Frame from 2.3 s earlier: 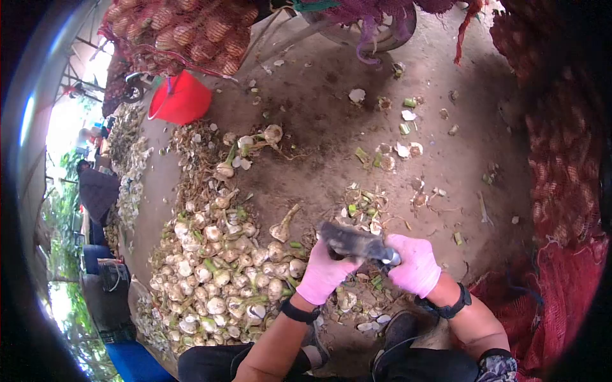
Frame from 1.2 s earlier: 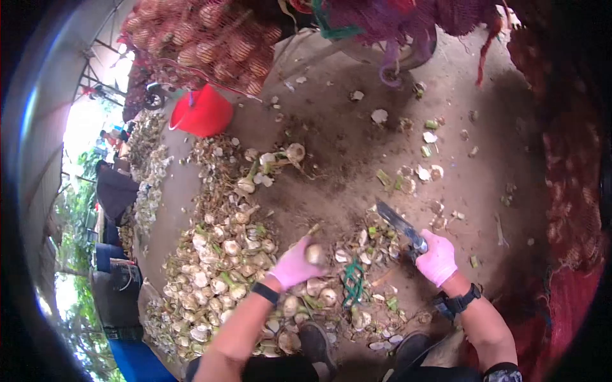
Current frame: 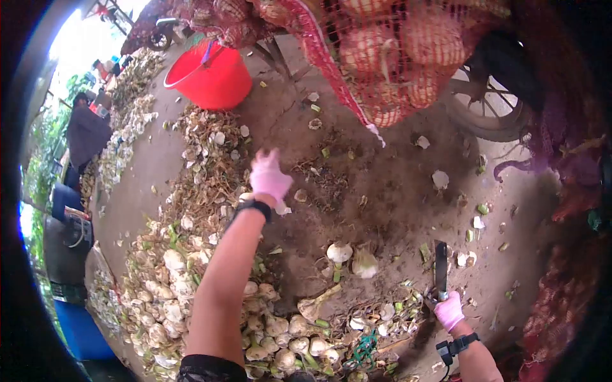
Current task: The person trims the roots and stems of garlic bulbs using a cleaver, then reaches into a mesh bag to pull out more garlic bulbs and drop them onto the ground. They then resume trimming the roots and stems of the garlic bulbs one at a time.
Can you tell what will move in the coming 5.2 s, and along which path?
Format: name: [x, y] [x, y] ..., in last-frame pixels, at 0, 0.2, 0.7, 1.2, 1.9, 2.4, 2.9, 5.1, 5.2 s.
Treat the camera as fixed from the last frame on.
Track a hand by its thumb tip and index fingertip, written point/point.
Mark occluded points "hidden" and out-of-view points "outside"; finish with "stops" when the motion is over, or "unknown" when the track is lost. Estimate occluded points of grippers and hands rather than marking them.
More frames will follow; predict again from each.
steel cleaver: [441, 269] [441, 269] [444, 268] [441, 263] [416, 315] [322, 373] [315, 378] [379, 360] [368, 350]
garlic bulb with green stem: [364, 263] [364, 287] stops
garlic bulb with green stem: [284, 250] [284, 250] [284, 250] [284, 250] [284, 250] [284, 250] [284, 250] [296, 367] [300, 367]
garlic bulb: hidden hidden hidden [326, 282] [323, 357] [317, 365] [324, 370] hidden hidden
left hand: [285, 177]/[276, 149] [264, 172]/[261, 152] [269, 214]/[252, 193] [338, 289]/[319, 267] [332, 369]/[318, 337] outside/[324, 354] outside/[327, 359] [299, 368]/[308, 356] [297, 369]/[308, 352]
right hand: [432, 303]/[431, 300] [428, 303]/[431, 302] [433, 299]/[438, 293] [429, 290]/[431, 291] [400, 350]/[406, 347] outside/[360, 381] outside [374, 373]/[381, 368] [372, 373]/[378, 367]

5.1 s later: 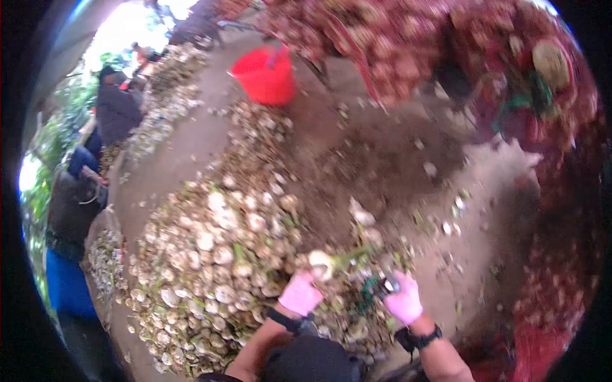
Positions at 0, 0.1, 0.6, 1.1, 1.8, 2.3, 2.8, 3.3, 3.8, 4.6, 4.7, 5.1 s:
steel cleaver: [384, 274] [376, 265] [399, 284] [373, 266] [341, 302] [401, 274] [408, 273] [408, 272] [349, 273] [392, 253] [386, 256] [349, 279]
garlic bulb with green stem: [371, 237] [371, 237] [371, 237] [371, 237] [371, 237] [371, 237] [371, 237] [364, 244] [354, 257] [358, 265] [347, 259] [322, 254]
garlic bulb: hidden hidden hidden [341, 266] [350, 274] [322, 272] hidden hidden hidden hidden hidden hidden
left hand: [321, 270]/[329, 264] [321, 268]/[330, 259] [319, 281]/[331, 264] [351, 288]/[339, 252] [360, 295]/[353, 266] [335, 285]/[324, 261] [354, 263]/[349, 240] [363, 257]/[356, 236] [358, 283]/[358, 259] [374, 283]/[364, 256] [363, 275]/[350, 252] [321, 262]/[332, 259]
right hand: [380, 288]/[386, 284] [379, 290]/[383, 284] [393, 293]/[394, 283] [383, 292]/[387, 286] [372, 302]/[374, 292] [403, 278]/[402, 268] [407, 278]/[406, 272] [405, 279]/[405, 272] [384, 294]/[382, 283] [401, 275]/[404, 269] [398, 280]/[399, 271] [374, 296]/[373, 284]

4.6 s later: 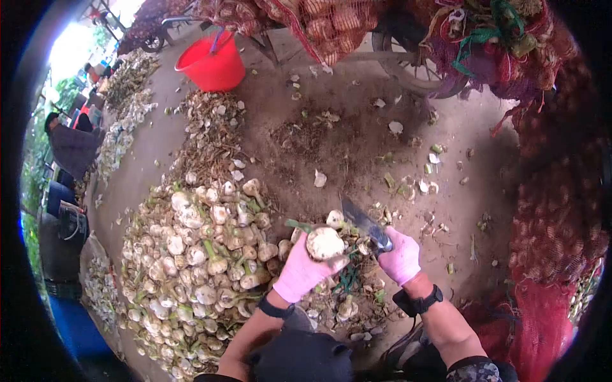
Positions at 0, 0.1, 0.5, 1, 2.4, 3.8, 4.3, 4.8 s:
steel cleaver: [364, 223] [358, 228] [321, 259] [401, 234] [324, 248] [317, 279] [401, 222] [521, 124]
garlic bulb with green stem: [325, 244] [314, 238] [291, 235] [174, 257] hidden hidden hidden hidden
white garlic bulb: [335, 219] [335, 219] [335, 219] [335, 219] [304, 251] [317, 255] hidden hidden
left hand: [345, 261]/[330, 233] [334, 254]/[316, 231] [291, 245]/[301, 240] [182, 243]/[192, 230] [322, 257]/[307, 234] [319, 249]/[321, 245] [230, 274]/[205, 255] [461, 112]/[447, 64]
right hand: [379, 246]/[381, 239] [375, 252]/[375, 242] [352, 273]/[348, 261] [397, 243]/[396, 231] [353, 265]/[347, 255] [351, 275]/[348, 264] [399, 228]/[399, 215] [485, 184]/[492, 171]

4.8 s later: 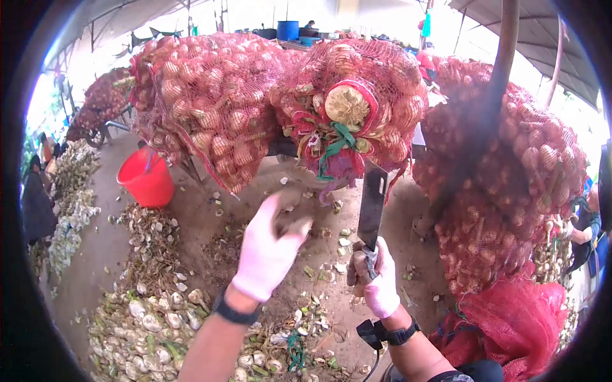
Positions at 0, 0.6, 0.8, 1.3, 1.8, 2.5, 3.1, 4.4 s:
steel cleaver: [372, 205] [369, 209] [356, 201] [349, 192] [352, 199] [342, 211] [344, 191] [300, 288]
green tie string: [337, 145] [340, 137] [339, 139] [335, 143] [335, 150] [327, 151] [325, 150] [280, 356]
left hand: [307, 226]/[296, 196] [332, 165]/[327, 146] [331, 174]/[329, 157] [327, 179]/[325, 164] [331, 179]/[325, 170] [317, 185]/[312, 176] [314, 189]/[307, 179] [274, 363]/[275, 356]
right hand: [351, 258]/[357, 247] [353, 260]/[359, 245] [348, 252]/[357, 241] [345, 243]/[349, 230] [353, 245]/[358, 233] [348, 249]/[352, 238] [350, 238]/[353, 224] [297, 321]/[301, 310]

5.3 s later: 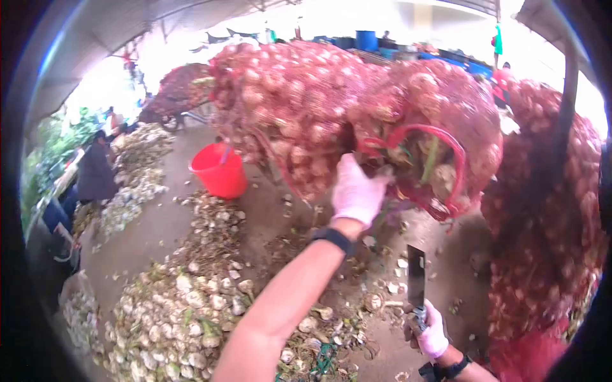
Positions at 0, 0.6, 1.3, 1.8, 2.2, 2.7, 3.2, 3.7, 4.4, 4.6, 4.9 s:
steel cleaver: [416, 277] [409, 278] [385, 309] [407, 308] [415, 303] [444, 290] [450, 287] [453, 286] [462, 284] stops
red mesh bag of garlic: [427, 134] [422, 130] [428, 136] [428, 136] [434, 134] [444, 135] [454, 138] [455, 139] [452, 144] [453, 143] [437, 140]
left hand: [379, 175]/[354, 158] [334, 205]/[327, 191] [316, 326]/[319, 308] [417, 197]/[427, 163] [421, 175]/[414, 138] [449, 183]/[443, 140] [453, 192]/[455, 163] [462, 195]/[453, 149] [433, 237]/[429, 208] [419, 171]/[404, 130] [409, 138]/[393, 109]
right hand: [406, 320]/[408, 310] [405, 318]/[406, 312] [386, 339]/[389, 334] [408, 343]/[411, 335] [413, 335]/[414, 326] [432, 321]/[437, 319] [437, 318]/[442, 313] [440, 314]/[443, 311] [448, 310]/[450, 311] stops

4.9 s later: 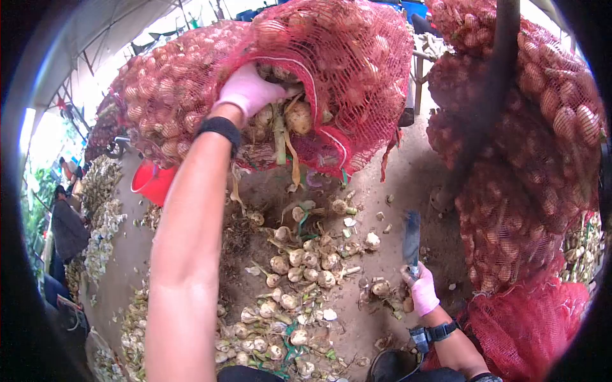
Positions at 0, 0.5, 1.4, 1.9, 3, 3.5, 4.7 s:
steel cleaver: [411, 239] [399, 238] [404, 236] [407, 237] [402, 235] [395, 236] [422, 251]
red mesh bag of garlic: [320, 81] [302, 77] [311, 78] [313, 83] [323, 104] [326, 102] [336, 144]
left hand: [281, 91]/[259, 66] [273, 185]/[262, 133] [290, 166]/[278, 146] [263, 124]/[250, 89] [260, 139]/[248, 114] [258, 117]/[249, 106] [319, 288]/[321, 279]
right hand: [400, 271]/[404, 269] [389, 272]/[393, 269] [393, 268]/[396, 266] [396, 268]/[400, 266] [392, 266]/[395, 263] [385, 266]/[388, 261] [407, 282]/[410, 276]

